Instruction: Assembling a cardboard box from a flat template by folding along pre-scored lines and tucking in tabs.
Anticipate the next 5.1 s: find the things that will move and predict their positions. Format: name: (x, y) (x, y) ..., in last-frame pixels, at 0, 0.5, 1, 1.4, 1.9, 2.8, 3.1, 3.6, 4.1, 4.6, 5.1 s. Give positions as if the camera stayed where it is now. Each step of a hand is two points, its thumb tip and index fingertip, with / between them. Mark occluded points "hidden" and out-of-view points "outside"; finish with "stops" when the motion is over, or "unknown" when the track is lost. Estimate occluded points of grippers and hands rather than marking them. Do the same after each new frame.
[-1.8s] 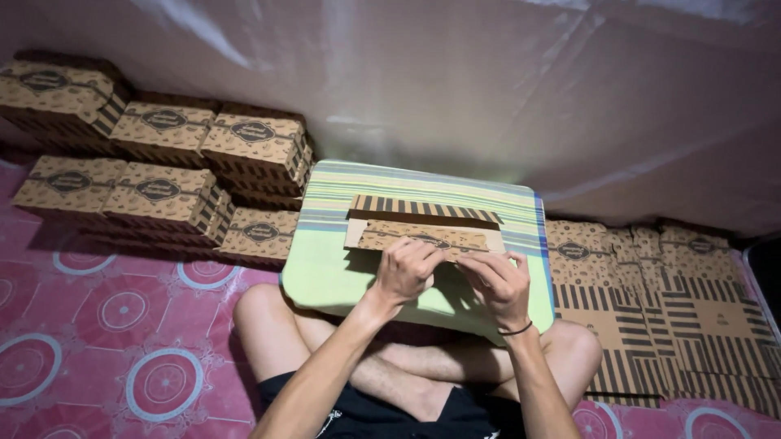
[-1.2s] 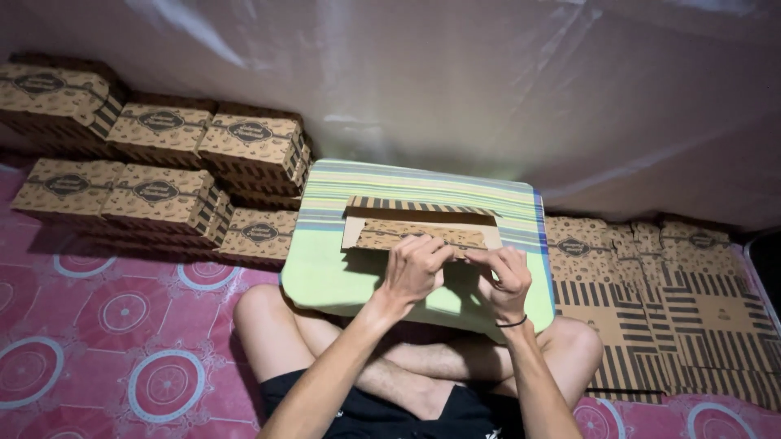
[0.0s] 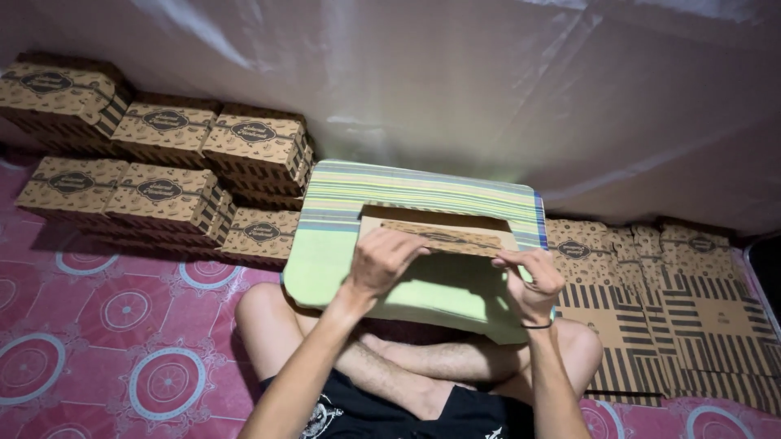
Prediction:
printed brown cardboard box template: (438, 234) (443, 236) (443, 236) (440, 237) (433, 238) (422, 237) (431, 242) (438, 240) (438, 246) (430, 247) (428, 243)
left hand: (425, 244)/(423, 244) (399, 239)/(399, 239) (408, 247)/(406, 250) (419, 252)/(417, 251) (434, 254)/(430, 263) (452, 258)/(455, 264) (440, 265)/(441, 266) (413, 258)/(415, 257) (418, 273)/(423, 269) (385, 264)/(399, 265) (391, 259)/(382, 241)
right hand: (501, 254)/(497, 258) (511, 253)/(505, 257) (498, 261)/(497, 264) (498, 259)/(496, 265) (490, 259)/(487, 264) (473, 269)/(462, 268) (489, 279)/(479, 271) (480, 279)/(469, 273) (470, 288)/(456, 278) (442, 298)/(441, 281) (497, 247)/(492, 244)

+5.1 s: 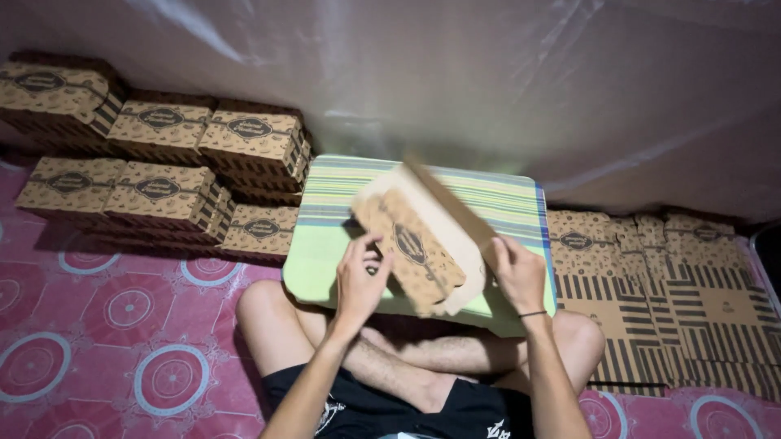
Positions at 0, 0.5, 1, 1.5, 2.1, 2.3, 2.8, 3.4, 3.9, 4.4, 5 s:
printed brown cardboard box template: (427, 238) (440, 238) (424, 232) (421, 227) (421, 228) (421, 228) (425, 222) stops
left hand: (390, 255)/(381, 237) (441, 292)/(405, 229) (320, 239)/(306, 211) (315, 237)/(312, 222) (325, 281)/(326, 235) (336, 265)/(325, 241) (337, 247)/(308, 228) (342, 241)/(309, 232) (366, 242)/(356, 249) (413, 250)/(401, 253) (419, 259)/(405, 265)
right hand: (497, 241)/(492, 238) (498, 282)/(509, 253) (513, 276)/(511, 253) (530, 294)/(507, 250) (504, 291)/(511, 265) (512, 287)/(515, 261) (507, 273)/(551, 248) (482, 240)/(490, 241) (455, 255)/(458, 266) (450, 256)/(453, 267) (433, 257)/(433, 266)

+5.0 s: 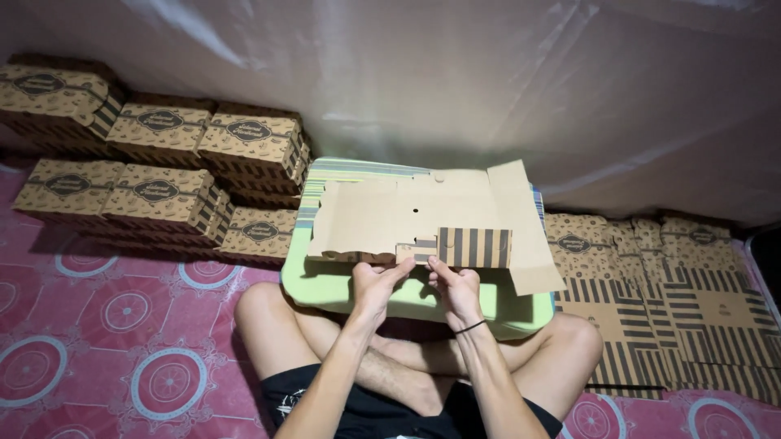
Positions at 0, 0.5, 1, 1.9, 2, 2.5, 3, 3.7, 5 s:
printed brown cardboard box template: (428, 223) (429, 224) (442, 222) (439, 220) (440, 222) (425, 223) (412, 222) (407, 222) (388, 225)
left hand: (418, 260)/(404, 265) (413, 257)/(400, 262) (384, 244)/(375, 256) (343, 244)/(344, 246) (339, 243)/(342, 246) (320, 246)/(325, 256) (344, 247)/(359, 253) (385, 246)/(384, 255) (459, 267)/(461, 271)
right hand: (432, 258)/(432, 267) (428, 258)/(430, 266) (442, 256)/(442, 263) (443, 254)/(450, 263) (443, 254)/(452, 265) (448, 256)/(449, 271) (438, 255)/(437, 270) (452, 257)/(448, 267) (480, 272)/(488, 271)

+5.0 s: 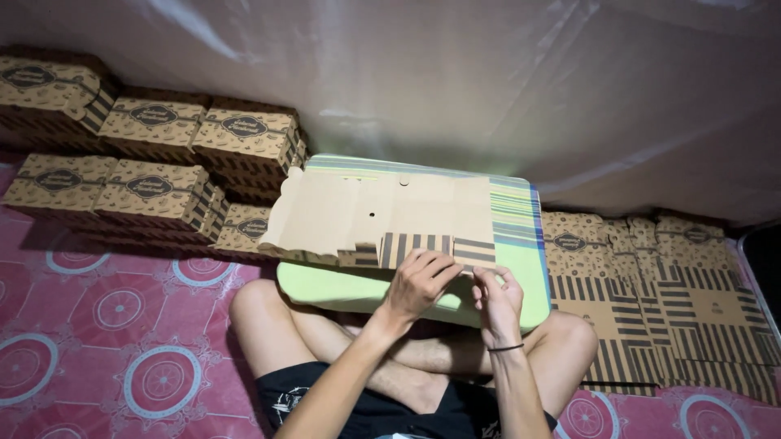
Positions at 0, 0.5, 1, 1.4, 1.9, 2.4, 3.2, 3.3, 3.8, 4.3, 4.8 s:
printed brown cardboard box template: (384, 223) (381, 219) (381, 221) (390, 224) (400, 227) (404, 229) (420, 226) (421, 226) (432, 230) (436, 234) (443, 234)
left hand: (457, 264)/(459, 268) (454, 252)/(464, 260) (459, 254)/(468, 265) (442, 254)/(453, 260) (442, 250)/(452, 257) (445, 256)/(457, 260) (416, 247)/(422, 248) (415, 248)/(422, 248) (418, 254)/(437, 252) (408, 248)/(417, 252) (414, 251)/(427, 255)
right hand: (478, 269)/(485, 268) (488, 259)/(473, 260) (488, 262)/(479, 265) (500, 263)/(488, 261) (495, 269)/(483, 257) (482, 263)/(466, 261) (474, 261)/(465, 254) (463, 256)/(456, 253) (460, 257)/(448, 255) (461, 261)/(445, 251) (450, 253)/(433, 254)

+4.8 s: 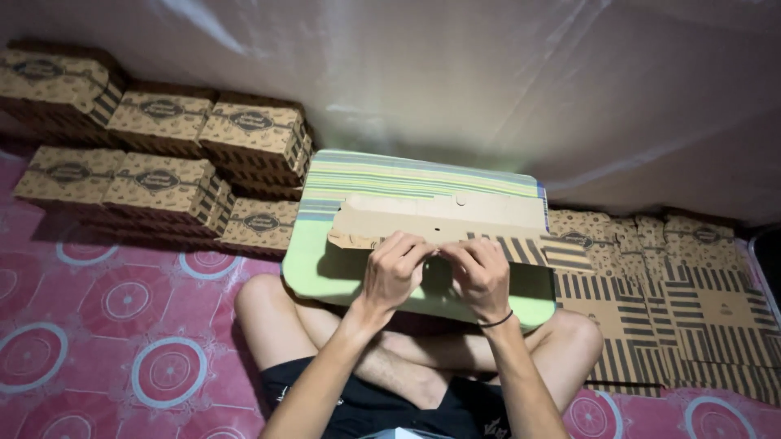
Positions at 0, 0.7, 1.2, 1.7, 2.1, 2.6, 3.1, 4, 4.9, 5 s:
printed brown cardboard box template: (449, 229) (457, 232) (459, 232) (465, 229) (466, 228) (459, 230) (445, 235) (387, 227) (501, 238) (507, 250)
left hand: (420, 246)/(433, 250) (411, 246)/(422, 250) (395, 244)/(399, 250) (370, 236)/(379, 239) (350, 235)/(360, 242) (380, 244)/(388, 245) (414, 248)/(424, 253) (439, 260)/(450, 264) (465, 272)/(472, 267) (475, 269)/(465, 265)
right hand: (456, 248)/(439, 249) (468, 257)/(447, 253) (471, 257)/(451, 254) (482, 255)/(460, 250) (479, 251)/(463, 252) (470, 256)/(451, 254) (440, 259)/(434, 257) (466, 268)/(453, 265) (497, 315)/(533, 306) (501, 315)/(559, 299)

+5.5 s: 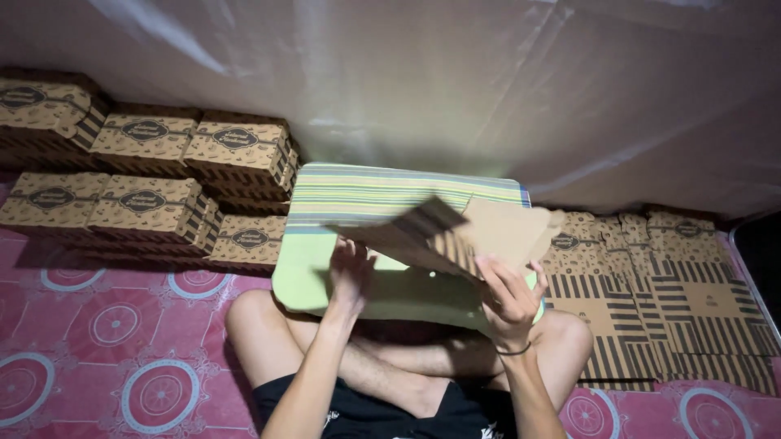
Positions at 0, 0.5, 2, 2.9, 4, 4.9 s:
printed brown cardboard box template: (451, 237) (454, 239) (452, 239) (439, 236) (427, 244) (439, 242)
left hand: (358, 240)/(349, 243) (375, 272)/(376, 265) (377, 257)/(372, 260) (370, 257)/(389, 257) (400, 264)/(413, 267) (356, 256)/(360, 263)
right hand: (479, 276)/(475, 264) (488, 261)/(460, 251) (447, 257)/(427, 261) (451, 256)/(434, 254) (428, 261)/(413, 261) (457, 256)/(435, 259)

